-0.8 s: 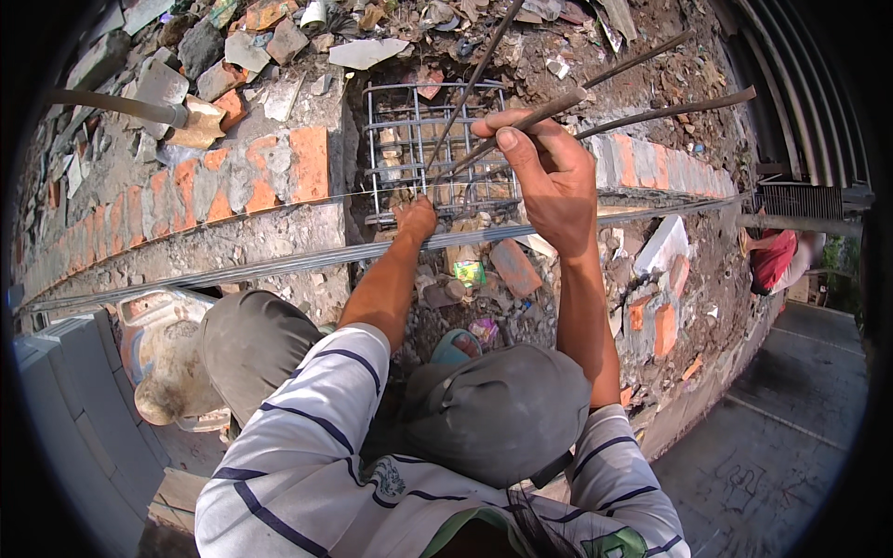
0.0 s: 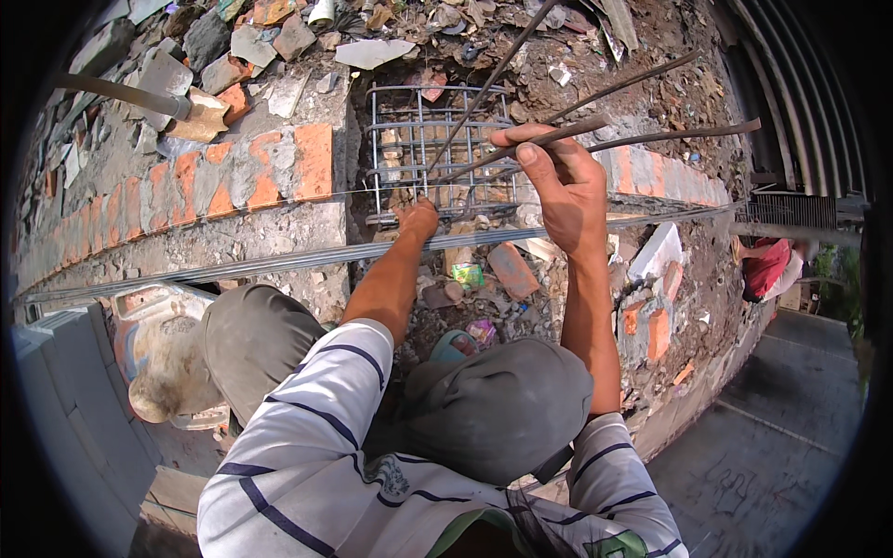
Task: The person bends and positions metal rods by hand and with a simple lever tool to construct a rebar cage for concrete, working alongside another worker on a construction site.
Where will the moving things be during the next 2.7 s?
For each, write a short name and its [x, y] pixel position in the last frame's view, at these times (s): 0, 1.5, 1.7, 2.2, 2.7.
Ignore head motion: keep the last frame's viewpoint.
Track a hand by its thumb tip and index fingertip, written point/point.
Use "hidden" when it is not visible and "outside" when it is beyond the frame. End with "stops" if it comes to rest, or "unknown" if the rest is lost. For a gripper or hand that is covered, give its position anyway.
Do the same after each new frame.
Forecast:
rusty steel rebar rod: [519, 146] [519, 160] [532, 166] stops
left hand: [426, 207]/[421, 199] [428, 212]/[422, 196] [432, 213]/[420, 197] [441, 220]/[419, 195] [439, 218]/[419, 198]
right hand: [522, 147]/[511, 137] [543, 162]/[521, 155] [536, 180]/[528, 153] [587, 183]/[586, 176] [542, 191]/[557, 152]

